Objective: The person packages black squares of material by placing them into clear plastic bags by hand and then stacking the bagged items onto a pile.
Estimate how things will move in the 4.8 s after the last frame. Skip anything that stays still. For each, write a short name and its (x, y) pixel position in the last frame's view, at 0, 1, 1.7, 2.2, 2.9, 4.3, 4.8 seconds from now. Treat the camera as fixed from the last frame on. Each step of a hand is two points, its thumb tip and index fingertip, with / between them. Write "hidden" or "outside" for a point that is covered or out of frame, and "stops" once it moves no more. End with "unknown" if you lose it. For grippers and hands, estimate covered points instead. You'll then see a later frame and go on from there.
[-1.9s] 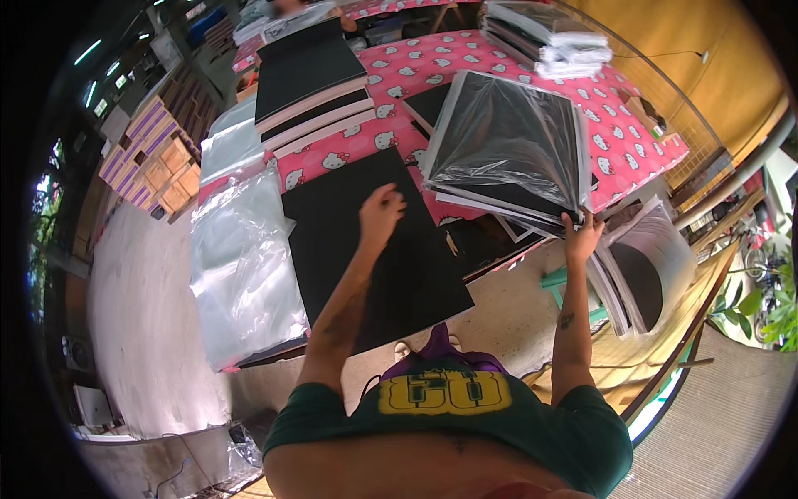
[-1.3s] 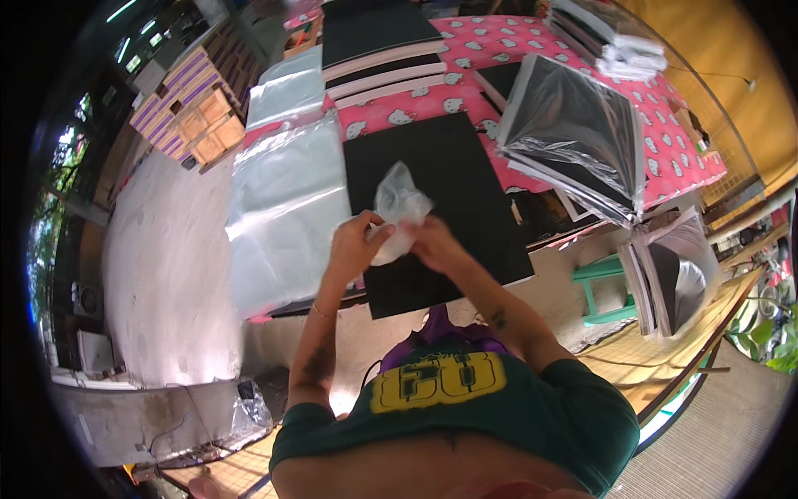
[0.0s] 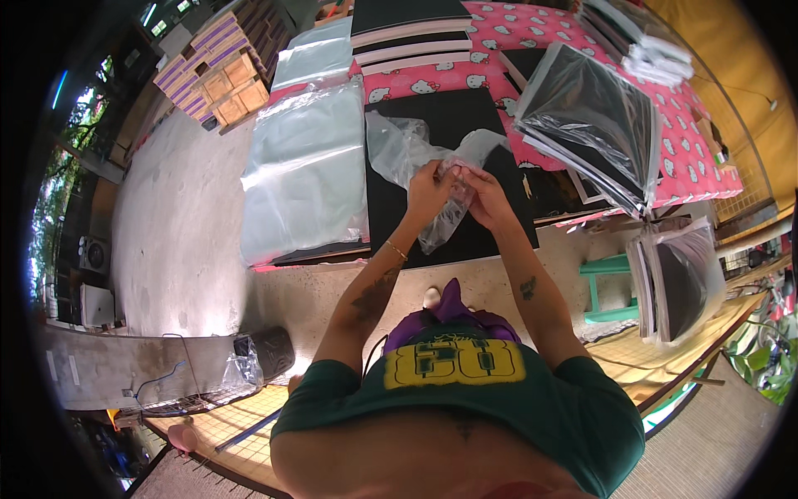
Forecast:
black and white board: (446, 156) (446, 156) (446, 156) (446, 156) (442, 176) (429, 52) (498, 51)
clear plastic bag: (430, 168) (474, 189) (444, 254) (496, 258) (455, 277) (426, 17) (499, 47)
left hand: (450, 170)/(444, 170) (396, 168)/(394, 154) (323, 193)/(351, 211) (418, 308)/(422, 295) (374, 284)/(368, 263) (311, 80)/(317, 74) (414, 119)/(413, 115)
right hand: (468, 170)/(457, 164) (562, 167)/(568, 147) (559, 234)/(546, 241) (573, 208)/(559, 205) (544, 261)/(543, 239) (552, 62)/(542, 54) (563, 148)/(565, 147)

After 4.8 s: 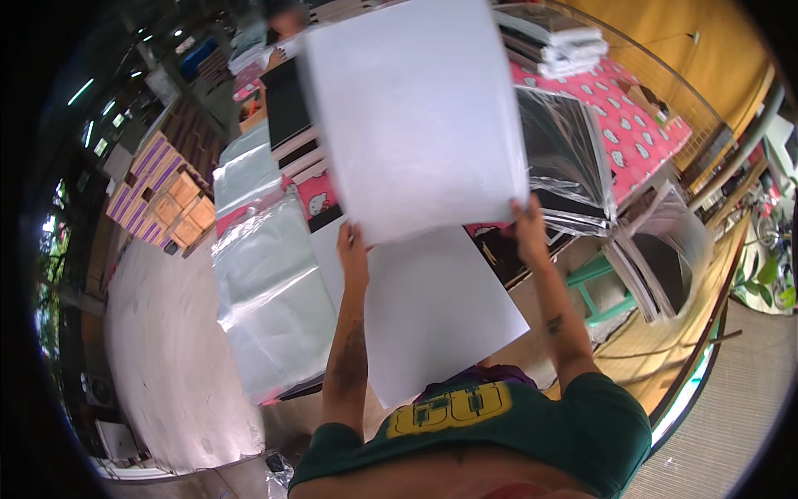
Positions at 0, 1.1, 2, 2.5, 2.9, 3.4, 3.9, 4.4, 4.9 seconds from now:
black and white board: (418, 122) (532, 153) stops
black and white board: (430, 306) (399, 272) (399, 278) stops
clear plastic bag: (418, 119) (531, 150) stops
clear plastic bag: hidden (278, 312) (372, 301) (480, 238) (423, 295) (399, 326) (427, 315) (464, 311) (421, 354)
clear plastic bag: hidden hidden (300, 369) (168, 297) (274, 403) stops
left hand: (358, 226)/(356, 220) (307, 348)/(303, 342) (267, 321)/(278, 321) (122, 356)/(126, 352) (359, 290)/(339, 275) (436, 296)/(434, 295) (365, 319)/(364, 316) (398, 334)/(404, 314) (374, 390)/(368, 374)
right hand: (514, 201)/(514, 196) (469, 359)/(436, 331) (460, 255)/(449, 260) (602, 216)/(589, 211) (480, 257)/(461, 255) (465, 267)/(438, 273) (488, 291)/(466, 279) (503, 243)/(508, 230) (543, 274)/(527, 262)

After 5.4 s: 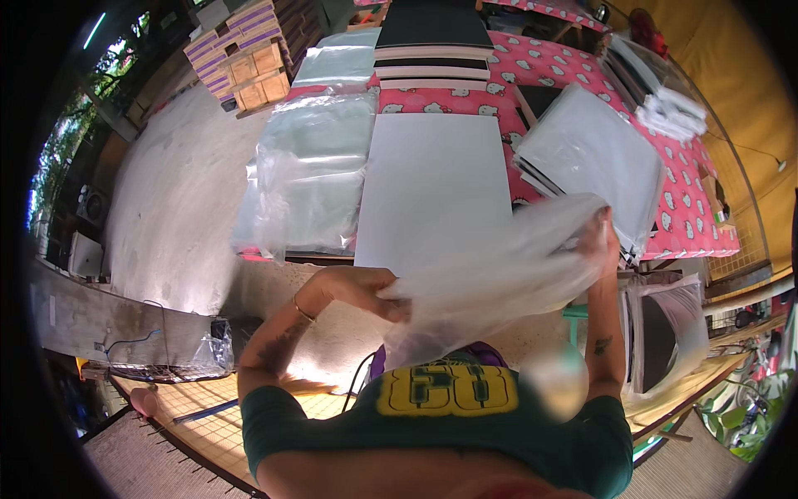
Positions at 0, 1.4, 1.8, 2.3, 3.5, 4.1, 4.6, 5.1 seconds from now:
black and white board: (436, 187) (434, 83) (448, 89) (513, 93) (596, 162) stops
clear plastic bag: (493, 274) (425, 83) (444, 84) (515, 89) (596, 159) stops
clear plastic bag: (281, 193) (281, 193) (281, 193) (281, 193) (283, 180) (423, 188) (443, 179) (462, 211)
left hand: (392, 297)/(392, 305) (244, 99)/(253, 81) (355, 164)/(359, 167) (420, 145)/(421, 145) (299, 201)/(295, 203) (364, 181)/(366, 184) (432, 160)/(432, 144) (428, 166)/(450, 183)
right hand: (589, 228)/(568, 230) (622, 123)/(613, 95) (517, 190)/(513, 184) (563, 191)/(563, 191) (394, 217)/(396, 205) (501, 164)/(489, 164) (507, 168)/(508, 156) (559, 169)/(536, 162)

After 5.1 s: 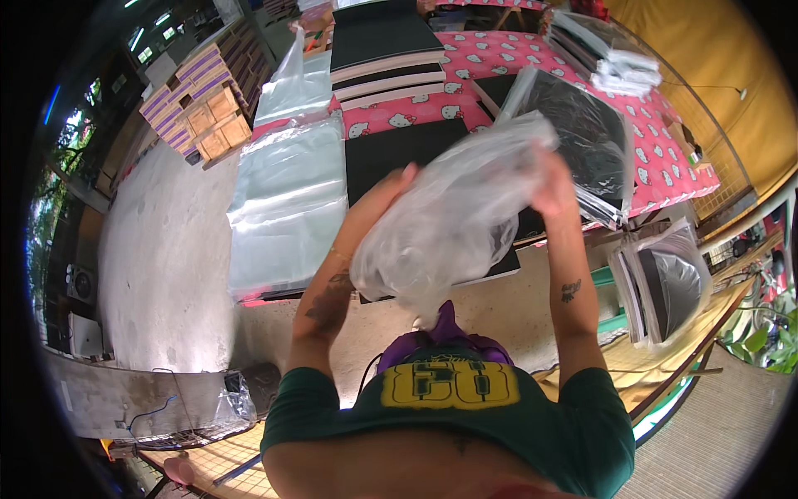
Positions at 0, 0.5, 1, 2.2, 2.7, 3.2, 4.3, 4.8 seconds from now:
black and white board: (405, 168) (405, 168) (405, 168) (405, 168) (425, 193) (420, 190) (424, 83) (584, 112)
clear plastic bag: (449, 212) (487, 243) (441, 235) (436, 284) (442, 289) (437, 287) (423, 80) (585, 103)
left hand: (409, 176)/(432, 187) (369, 257)/(380, 237) (409, 235)/(412, 202) (315, 307)/(332, 303) (380, 324)/(381, 306) (359, 310)/(346, 285) (349, 183)/(345, 188) (506, 116)/(507, 124)
right hand: (532, 149)/(508, 149) (550, 143)/(535, 146) (482, 194)/(458, 182) (542, 247)/(529, 249) (525, 268)/(522, 250) (525, 270)/(522, 248) (502, 179)/(502, 178) (636, 178)/(634, 179)

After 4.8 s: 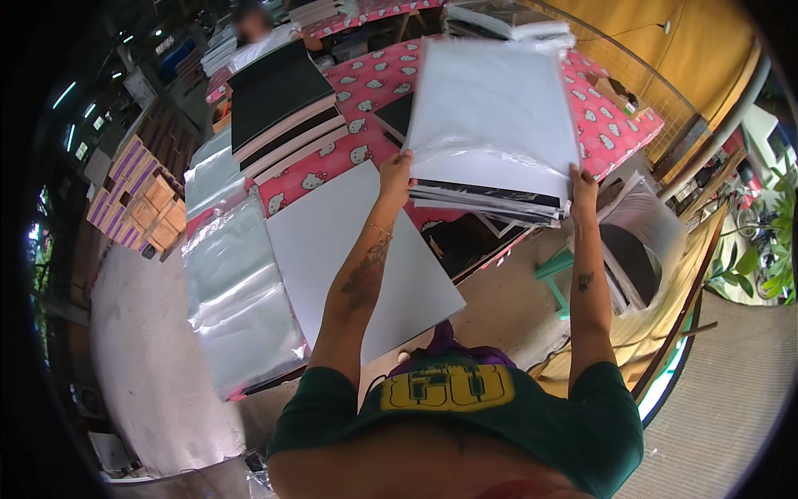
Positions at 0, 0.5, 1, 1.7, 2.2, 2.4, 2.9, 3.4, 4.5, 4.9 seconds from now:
black and white board: (493, 119) (472, 139) (468, 152) stops
clear plastic bag: (493, 106) (469, 134) (467, 149) stops
clear plastic bag: hidden (235, 302) (264, 339) (334, 284) (397, 250) (355, 287) (355, 318) (377, 298) (407, 355) (395, 362)
clear plastic bag: hidden hidden hidden (287, 322) (234, 334) stops
left hand: (409, 152)/(413, 159) (324, 274)/(316, 267) (273, 315)/(283, 310) (273, 297)/(275, 296) (291, 289)/(279, 278) (335, 295)/(336, 302) (285, 334)/(259, 308) (294, 335)/(286, 324) (313, 392)/(319, 373) (333, 383)/(320, 367)
right hand: (570, 167)/(570, 167) (525, 196)/(537, 181) (299, 334)/(291, 319) (401, 252)/(398, 256) (387, 263)/(385, 260) (371, 283)/(365, 287) (418, 274)/(403, 247) (474, 252)/(499, 241) (499, 273)/(483, 268) (474, 314)/(464, 288)

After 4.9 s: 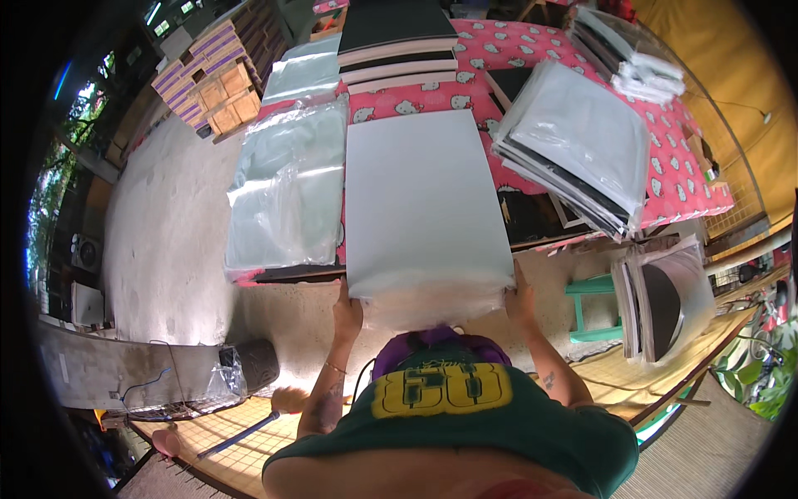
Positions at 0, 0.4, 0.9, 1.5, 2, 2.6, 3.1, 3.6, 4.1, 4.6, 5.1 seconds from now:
black and white board: (424, 200) (411, 223) (373, 78) (532, 82) (577, 138) stops
clear plastic bag: (430, 299) (412, 283) (366, 73) (532, 75) (585, 121) (580, 126) (576, 130) stops
clear plastic bag: (293, 212) (293, 212) (293, 212) (293, 212) (293, 212) (293, 212) (286, 190) (352, 193) (383, 185) (390, 203) (399, 239)
left hand: (353, 300)/(346, 279) (280, 280)/(279, 272) (275, 157)/(280, 149) (415, 126)/(417, 126) (519, 129)/(505, 116) (480, 110)/(481, 109) (297, 227)/(291, 213) (359, 165)/(356, 166) (400, 182)/(391, 165) (376, 182)/(373, 185) (409, 230)/(414, 164)
right hand: (515, 288)/(518, 259) (559, 276)/(545, 242) (497, 115)/(488, 109) (588, 172)/(593, 172) (634, 193)/(632, 188) (612, 206)/(619, 204) (614, 215)/(625, 215) (390, 188)/(383, 181) (438, 198)/(431, 201) (466, 213)/(457, 206) (439, 251)/(428, 240)

